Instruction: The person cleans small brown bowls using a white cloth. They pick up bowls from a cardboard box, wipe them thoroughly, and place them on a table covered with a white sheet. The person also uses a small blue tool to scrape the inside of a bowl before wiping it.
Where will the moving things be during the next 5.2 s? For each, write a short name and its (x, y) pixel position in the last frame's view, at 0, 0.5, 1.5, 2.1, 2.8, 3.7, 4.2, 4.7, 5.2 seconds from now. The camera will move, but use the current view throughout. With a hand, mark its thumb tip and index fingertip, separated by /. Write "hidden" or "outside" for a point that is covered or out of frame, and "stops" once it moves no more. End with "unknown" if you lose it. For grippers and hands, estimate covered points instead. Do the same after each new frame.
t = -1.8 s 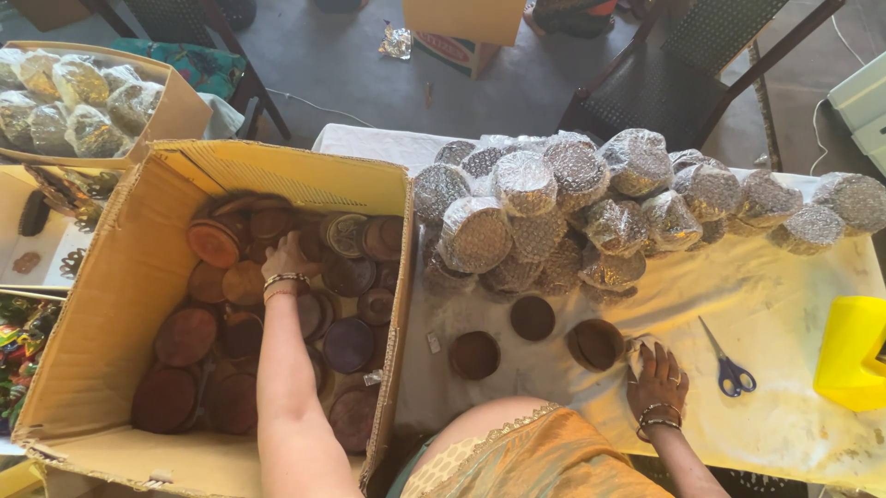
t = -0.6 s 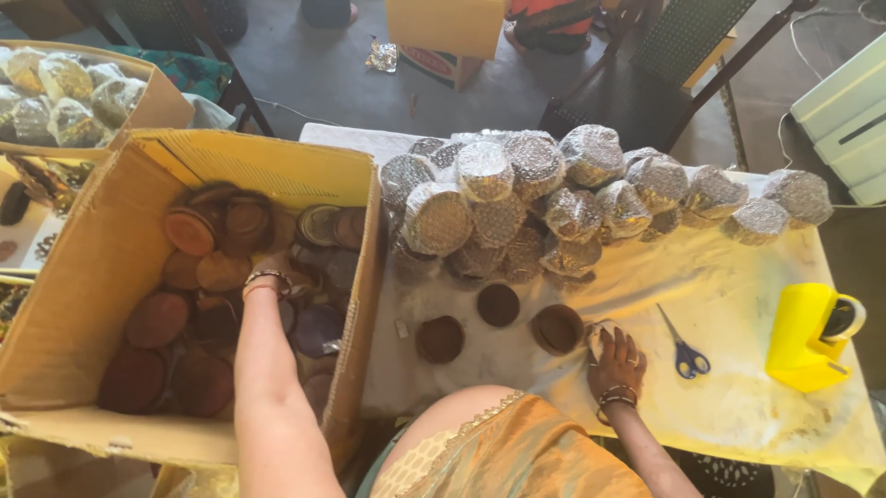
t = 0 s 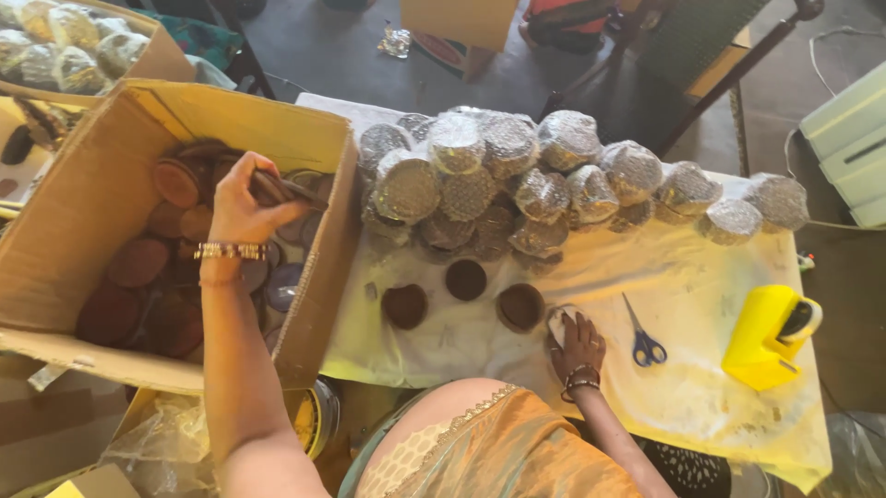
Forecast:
small stack of shallow brown bowls: (284, 191) (519, 319) (544, 329) (555, 337) (557, 343) (520, 302) stops
shallow dark brown bowl: (521, 306) (521, 306) (521, 306) (524, 305) (499, 289) (468, 276) (464, 283) stops
left hand: (302, 206)/(279, 179) (517, 333)/(515, 306) (533, 307)/(550, 302) (520, 295)/(515, 286) (496, 286)/(486, 280) (487, 305)/(480, 291) (535, 327)/(537, 282) (530, 321)/(523, 277) (525, 318)/(525, 290)
right hand: (553, 345)/(567, 315) (539, 337)/(535, 311) (549, 324)/(550, 313) (558, 332)/(559, 323) (561, 339)/(565, 330) (559, 331)/(555, 319) stops

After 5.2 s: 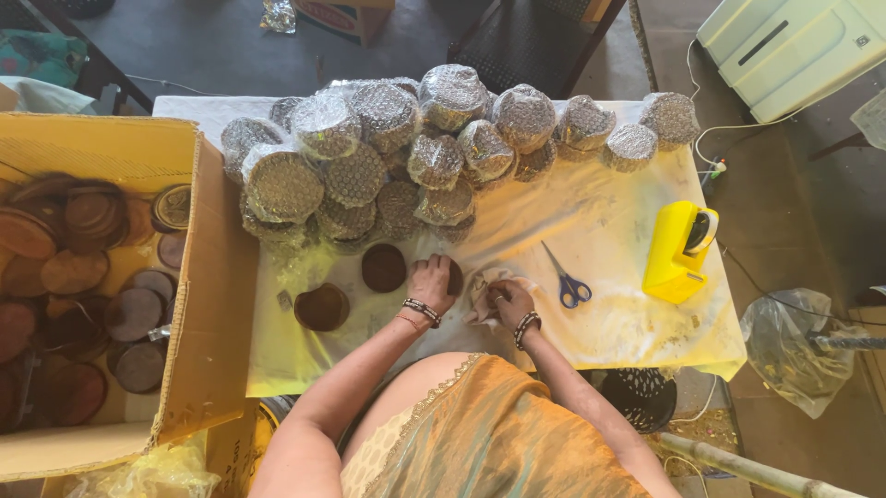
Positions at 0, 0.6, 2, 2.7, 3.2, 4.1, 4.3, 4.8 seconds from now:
white cloth: (486, 295) (488, 295) (493, 304) (491, 302) (493, 308) (497, 314) stops
left hand: (453, 291)/(447, 263) (444, 299)/(434, 263) (209, 276)/(191, 236) (109, 238)/(101, 234) (132, 232)/(98, 217) (159, 219)/(121, 200) (163, 223)/(143, 204) (87, 230)/(77, 239)
right hand: (493, 291)/(490, 286) (492, 290)/(490, 288) (509, 291)/(507, 287) (511, 291)/(507, 287) (513, 302)/(508, 294) (512, 305)/(510, 304) stops

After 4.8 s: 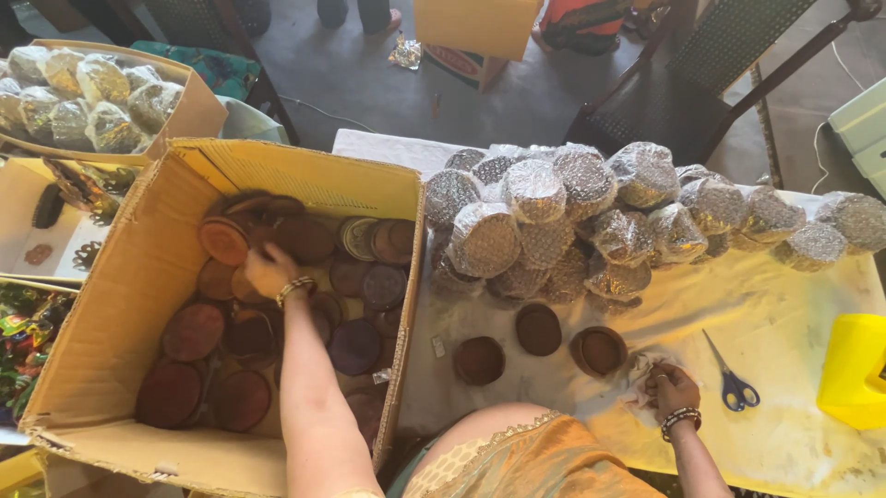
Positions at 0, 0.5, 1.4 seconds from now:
shallow brown bowl: (260, 245) (274, 240) (296, 220)
left hand: (273, 241)/(261, 247) (294, 243)/(279, 256) (288, 235)/(288, 224)

